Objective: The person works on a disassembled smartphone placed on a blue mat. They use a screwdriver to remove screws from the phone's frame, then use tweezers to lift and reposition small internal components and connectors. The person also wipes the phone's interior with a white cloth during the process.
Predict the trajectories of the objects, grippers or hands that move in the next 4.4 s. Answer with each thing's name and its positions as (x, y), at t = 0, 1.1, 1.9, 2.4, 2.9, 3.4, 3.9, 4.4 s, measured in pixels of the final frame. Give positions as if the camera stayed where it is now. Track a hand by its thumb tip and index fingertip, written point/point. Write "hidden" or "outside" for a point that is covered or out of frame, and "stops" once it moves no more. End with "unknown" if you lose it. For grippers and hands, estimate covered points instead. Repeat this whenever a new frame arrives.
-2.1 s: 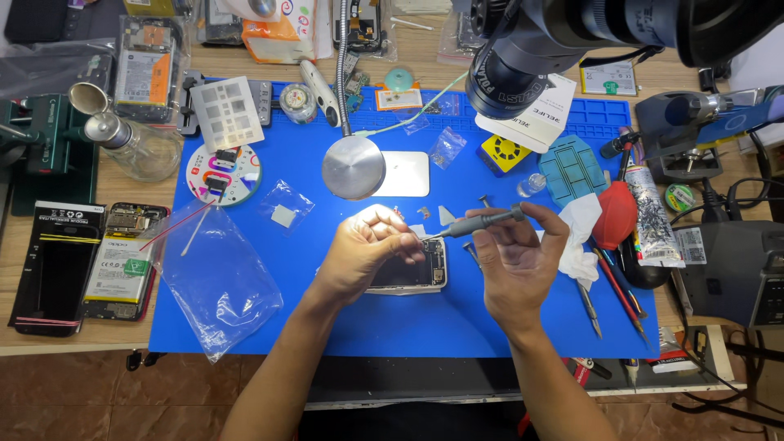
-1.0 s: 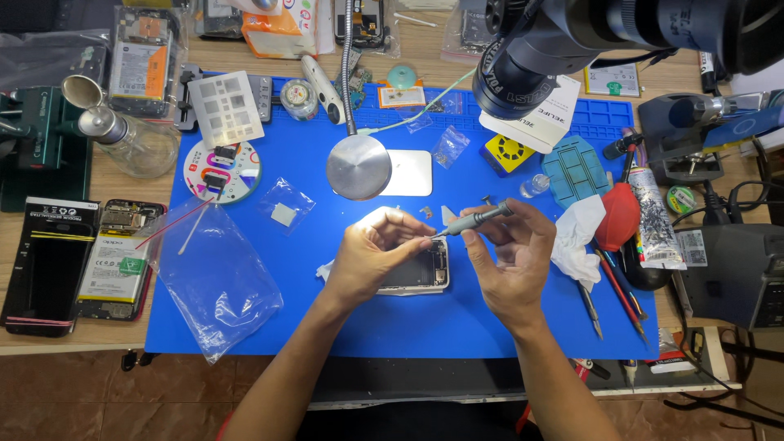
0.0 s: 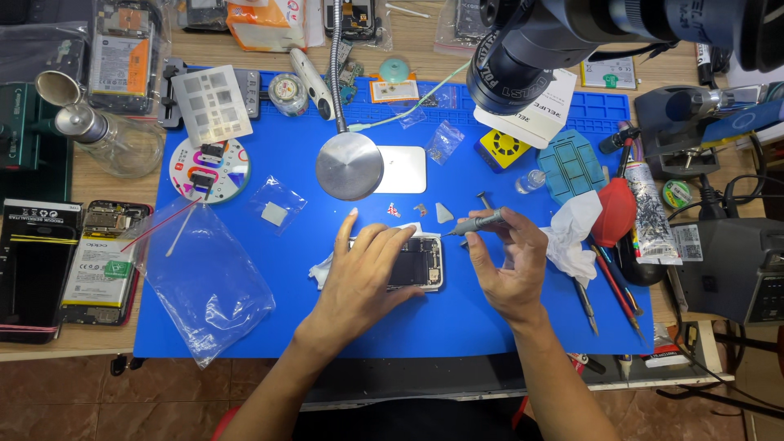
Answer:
grey precision screwdriver: (473, 224) (468, 230) (464, 232) (462, 232) (460, 232) (459, 233) stops
left hand: (417, 293)/(414, 228) (426, 291)/(424, 250) (436, 297)/(428, 252) (432, 291)/(428, 251) stops
right hand: (471, 237)/(505, 209) (462, 242)/(491, 215) (460, 242)/(487, 217) (457, 244)/(481, 218) (457, 246)/(481, 222) (456, 246)/(476, 222) (453, 251)/(474, 232) (452, 252)/(475, 231)

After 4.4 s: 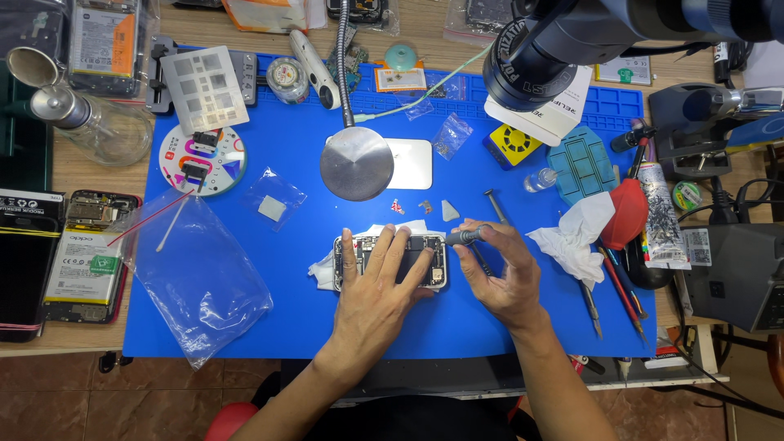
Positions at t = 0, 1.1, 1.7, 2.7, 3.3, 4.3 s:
grey precision screwdriver: (464, 236) (477, 243) (474, 248) (487, 236) (479, 231) (465, 204)
left hand: (432, 288)/(431, 248) (425, 270)/(427, 266) (422, 269)/(425, 265) (424, 275)/(414, 230) (411, 296)/(401, 221) (391, 226)/(396, 218)
right hand: (459, 251)/(485, 232) (474, 255)/(526, 215) (470, 259)/(527, 227) (480, 247)/(531, 221) (473, 243)/(513, 216) (459, 219)/(505, 178)

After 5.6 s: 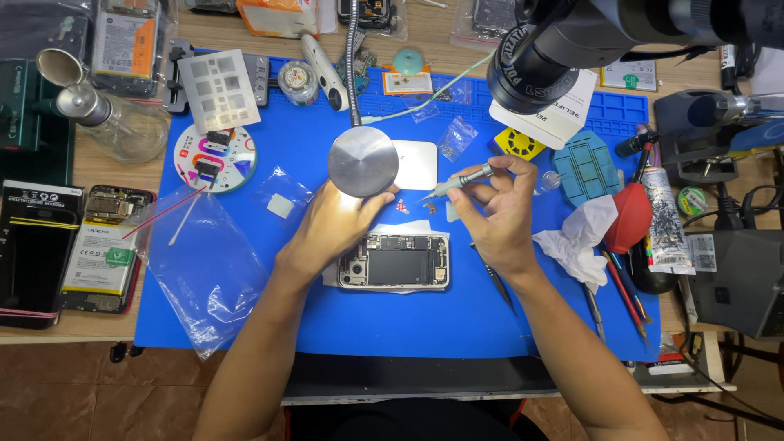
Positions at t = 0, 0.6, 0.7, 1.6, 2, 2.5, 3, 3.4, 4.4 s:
small red-marked metal bracket: (402, 206) (402, 209) (402, 209) (402, 209) (402, 210) (403, 211) (405, 212) (424, 227) (390, 207)
left hand: (391, 196)/(387, 190) (401, 206)/(408, 193) (401, 204)/(407, 190) (399, 220)/(402, 210) (397, 218)/(398, 201) (402, 208)/(407, 200) (397, 211)/(412, 201) (420, 231)/(427, 221) (383, 213)/(385, 208)

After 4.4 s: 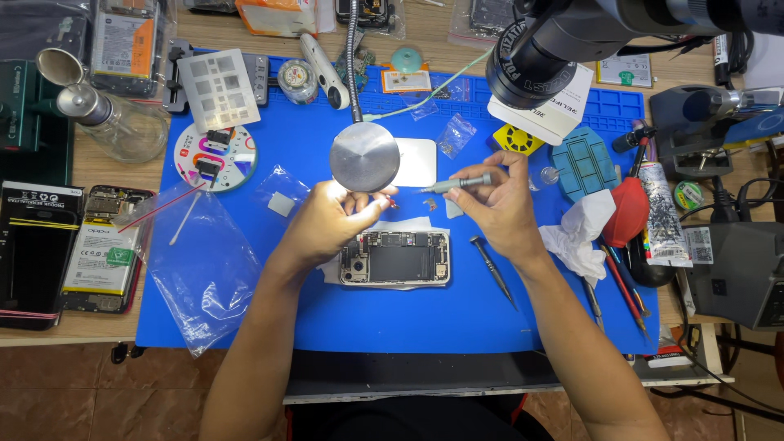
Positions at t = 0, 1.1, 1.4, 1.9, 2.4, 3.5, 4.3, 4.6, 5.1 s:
grey precision screwdriver: (458, 184) (439, 189) stops
small red-marked metal bracket: (392, 203) (419, 219) (437, 236) (434, 241) (438, 236) (420, 235) (416, 239) (425, 231) (417, 232)
left hand: (384, 209)/(387, 204) (409, 217)/(414, 209) (388, 196)/(392, 190) (397, 205)/(405, 194) (409, 217)/(413, 212) (389, 201)/(388, 197) (392, 222)/(392, 216) (404, 231)/(404, 222) (411, 232)/(407, 233)
right hand: (453, 192)/(487, 162) (427, 223)/(428, 218) (447, 237)/(448, 235) (444, 245)/(446, 241) (447, 241)/(448, 236) (429, 238)/(431, 234) (429, 238)/(432, 233) (437, 228)/(437, 224) (425, 236)/(429, 231)

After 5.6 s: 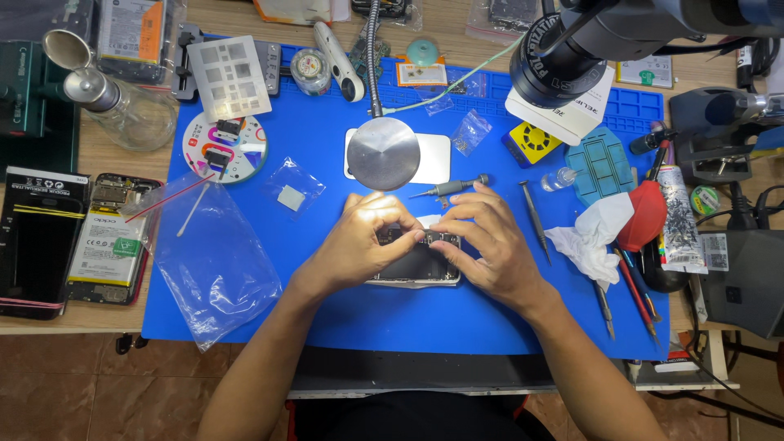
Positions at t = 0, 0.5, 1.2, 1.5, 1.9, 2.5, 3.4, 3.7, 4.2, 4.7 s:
left hand: (422, 237)/(416, 239) (424, 232)/(421, 227) (400, 209)/(406, 209) (395, 203)/(398, 200) (421, 245)/(417, 232) (423, 240)/(418, 243) (418, 231)/(420, 236) (420, 241)/(423, 233) (391, 209)/(401, 203) (381, 204)/(394, 206)

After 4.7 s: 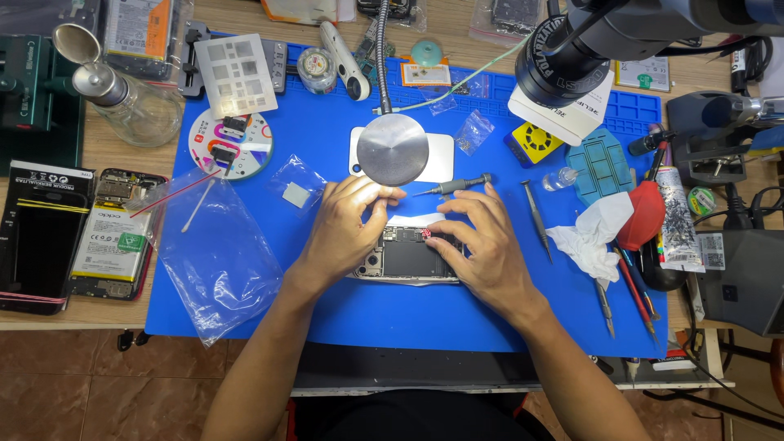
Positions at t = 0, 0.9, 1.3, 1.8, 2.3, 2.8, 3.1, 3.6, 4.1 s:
left hand: (387, 201)/(400, 203) (354, 186)/(372, 178) (350, 184)/(368, 175) (341, 179)/(361, 163) (344, 180)/(362, 164) (347, 182)/(365, 168) (352, 183)/(369, 171) (393, 211)/(400, 206) (384, 202)/(393, 197)

